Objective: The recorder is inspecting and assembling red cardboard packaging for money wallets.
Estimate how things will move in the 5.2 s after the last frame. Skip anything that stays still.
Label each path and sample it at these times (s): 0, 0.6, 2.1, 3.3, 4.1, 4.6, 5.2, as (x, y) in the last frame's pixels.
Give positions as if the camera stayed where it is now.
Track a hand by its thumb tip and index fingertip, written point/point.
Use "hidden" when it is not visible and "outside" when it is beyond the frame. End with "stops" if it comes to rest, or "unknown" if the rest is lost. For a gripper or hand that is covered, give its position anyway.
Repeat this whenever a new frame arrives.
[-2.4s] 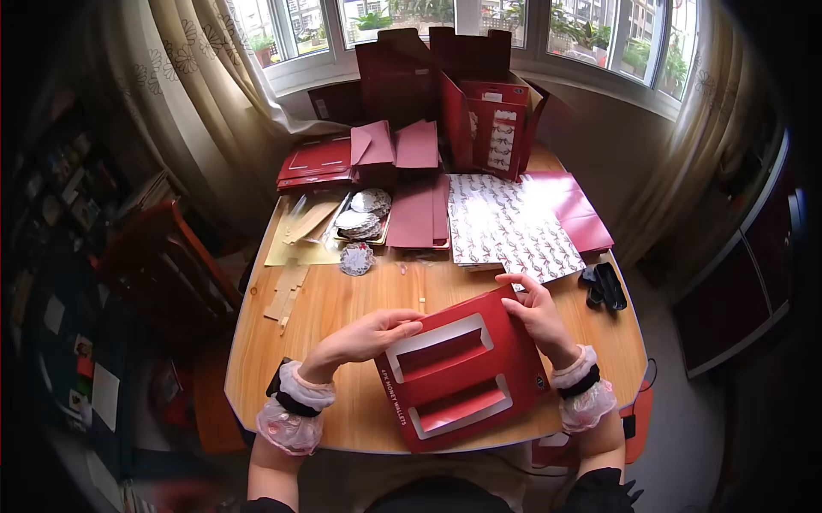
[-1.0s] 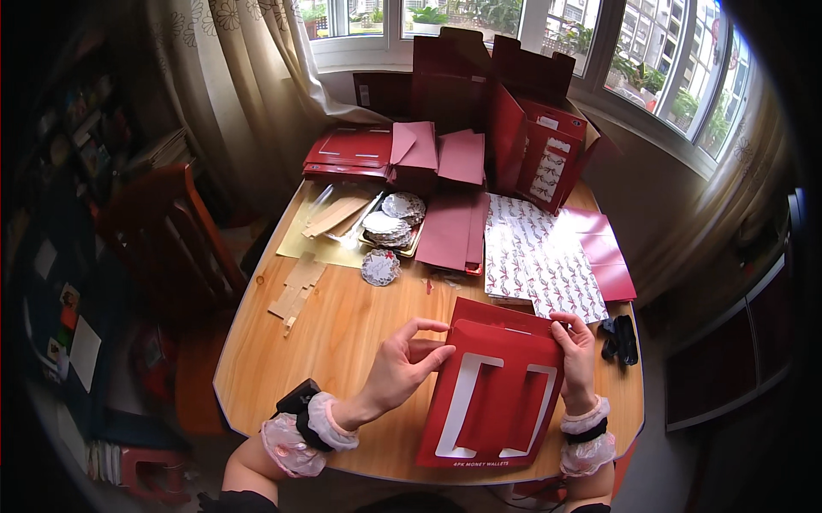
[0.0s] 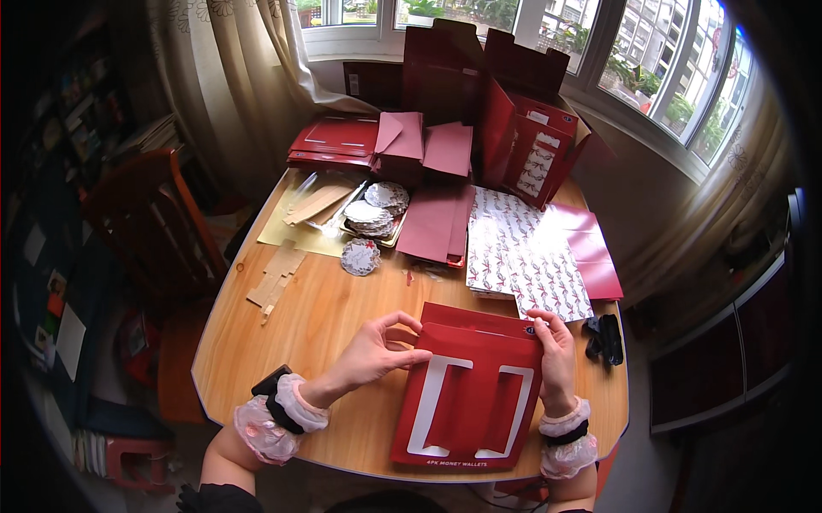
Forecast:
red cardboard money wallet box with two windows: (470, 390) (454, 362) (465, 372) (455, 354) (455, 352) (445, 343) (456, 337)
left hand: (426, 355)/(422, 335) (397, 323)/(391, 304) (409, 339)/(406, 319) (396, 316)/(390, 289) (404, 325)/(416, 318) (391, 311)/(407, 308) (403, 327)/(416, 322)
right hand: (537, 320)/(529, 314) (528, 324)/(526, 315) (539, 320)/(530, 318) (522, 325)/(504, 314) (520, 326)/(508, 318) (511, 330)/(490, 328) (519, 325)/(502, 328)

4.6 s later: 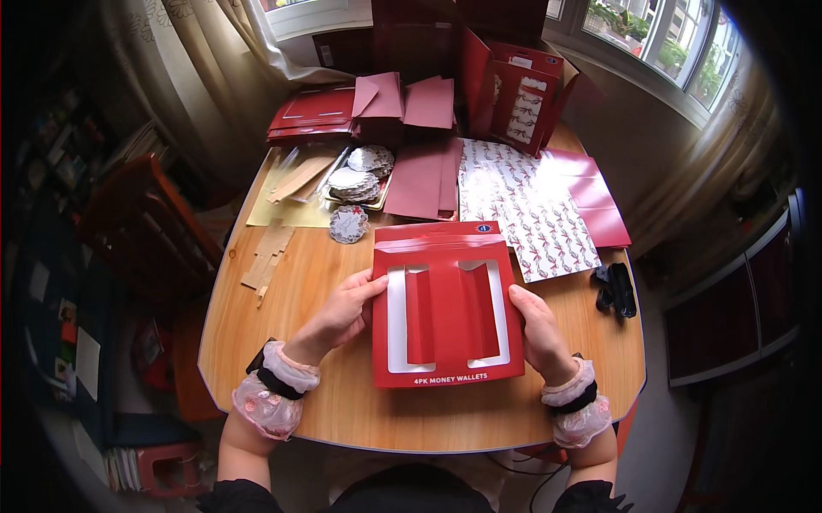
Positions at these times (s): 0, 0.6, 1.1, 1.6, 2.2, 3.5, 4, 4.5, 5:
red cardboard money wallet box with two windows: (446, 305) (457, 298) (465, 293) (442, 305) (430, 324) (420, 348) (438, 352) (443, 356) (448, 362)
left hand: (386, 277)/(403, 272) (400, 293)/(415, 286) (402, 297)/(421, 293) (394, 273)/(375, 231) (407, 303)/(398, 257) (411, 331)/(403, 283) (415, 338)/(418, 295) (418, 343)/(433, 285) (404, 318)/(413, 276)
right hand: (514, 286)/(492, 286) (523, 280)/(506, 285) (528, 279)/(509, 277) (512, 290)/(498, 289) (496, 305)/(481, 309) (482, 319)/(477, 325) (494, 319)/(493, 277) (503, 317)/(508, 280) (521, 308)/(531, 300)

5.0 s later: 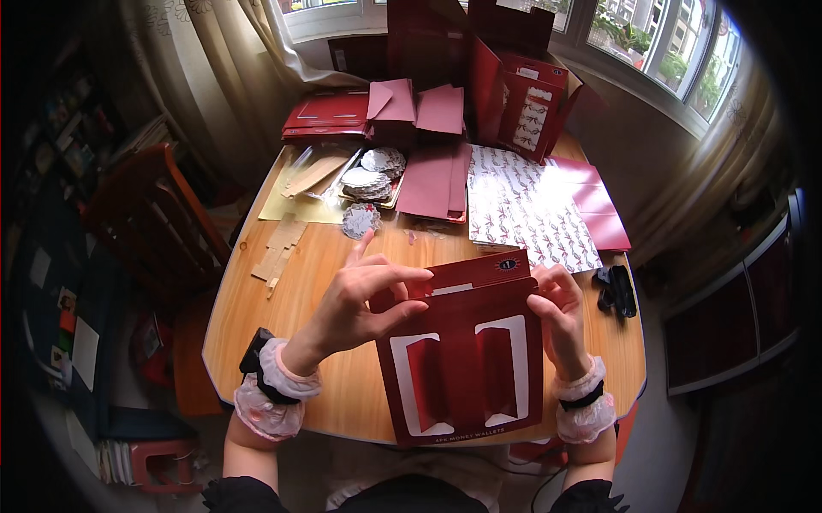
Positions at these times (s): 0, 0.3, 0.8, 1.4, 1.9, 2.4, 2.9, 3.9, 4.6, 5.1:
red cardboard money wallet box with two windows: (460, 353) (444, 358) (449, 342) (461, 308) (465, 313) (469, 325) (467, 344) (467, 351) (463, 355) (462, 356)
left hand: (417, 310)/(428, 268) (417, 302)/(427, 264) (411, 285)/(420, 266) (403, 271)/(394, 241) (415, 290)/(407, 248) (413, 307)/(403, 280) (412, 314)/(393, 302) (423, 326)/(393, 303) (431, 328)/(407, 301) (440, 332)/(444, 297)
right hand: (530, 301)/(539, 294) (522, 306)/(525, 311) (529, 290)/(526, 298) (551, 276)/(544, 282) (552, 277)/(547, 288) (545, 279)/(548, 293) (530, 284)/(536, 297) (527, 285)/(527, 294) (523, 289)/(526, 301) (524, 289)/(526, 302)

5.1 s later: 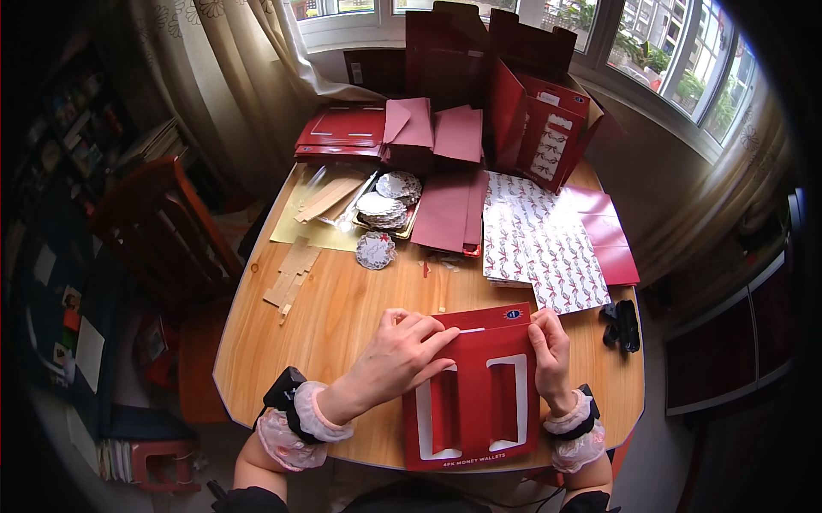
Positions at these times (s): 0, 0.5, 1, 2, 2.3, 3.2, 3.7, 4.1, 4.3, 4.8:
left hand: (449, 366)/(455, 333) (448, 367)/(458, 332) (449, 369)/(462, 336) (448, 383)/(464, 351) (449, 391)/(467, 363) (440, 388)/(457, 354) (438, 393)/(457, 351) (437, 393)/(459, 352) (435, 390)/(457, 349) (439, 399)/(459, 363)

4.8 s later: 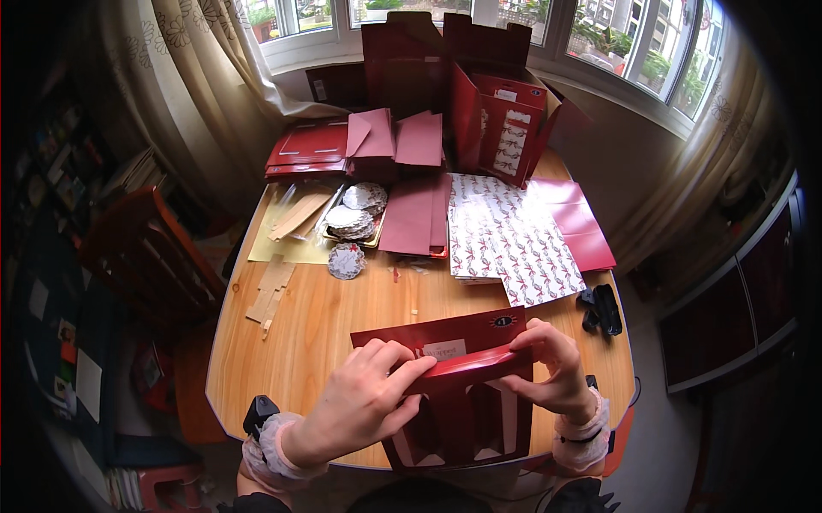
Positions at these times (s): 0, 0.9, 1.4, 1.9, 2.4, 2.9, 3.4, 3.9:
red cardboard money wallet box with two windows: (450, 394) (459, 402) (461, 401) (477, 399) (470, 391) (472, 391) (468, 394) (459, 399)
left hand: (415, 398)/(429, 361) (494, 368)/(504, 323) (491, 366)/(507, 327) (482, 353)/(492, 309) (476, 346)/(494, 301) (483, 353)/(505, 302) (474, 351)/(505, 308) (470, 352)/(498, 314)
right hand: (501, 376)/(511, 345) (493, 363)/(511, 310) (531, 330)/(512, 289) (508, 302)/(493, 260) (516, 326)/(498, 253) (518, 328)/(513, 312) (523, 334)/(518, 317) (515, 335)/(518, 316)

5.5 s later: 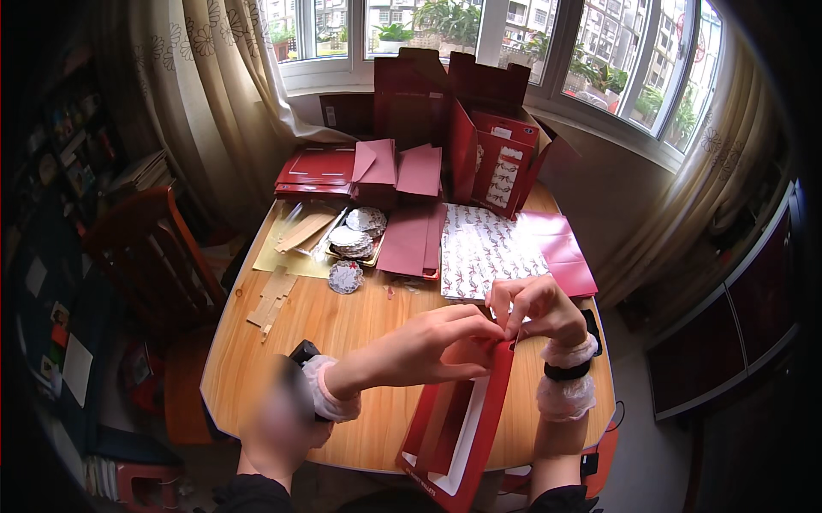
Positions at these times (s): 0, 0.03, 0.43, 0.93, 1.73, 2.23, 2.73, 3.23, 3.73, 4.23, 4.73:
red cardboard money wallet box with two windows: (460, 407) (458, 407) (443, 388) (436, 395) (428, 402) stops
left hand: (481, 375)/(502, 338) (480, 373)/(500, 336) (477, 349)/(474, 314) (475, 357)/(471, 325) (467, 367)/(470, 338) (465, 369)/(467, 342) (405, 350)/(404, 333) (396, 363)/(395, 339) (401, 376)/(397, 346) stops
right hand: (513, 352)/(512, 338) (511, 350)/(509, 337) (498, 315)/(489, 307) (479, 357)/(477, 337) (472, 364)/(474, 353) (468, 367)/(470, 357) stops

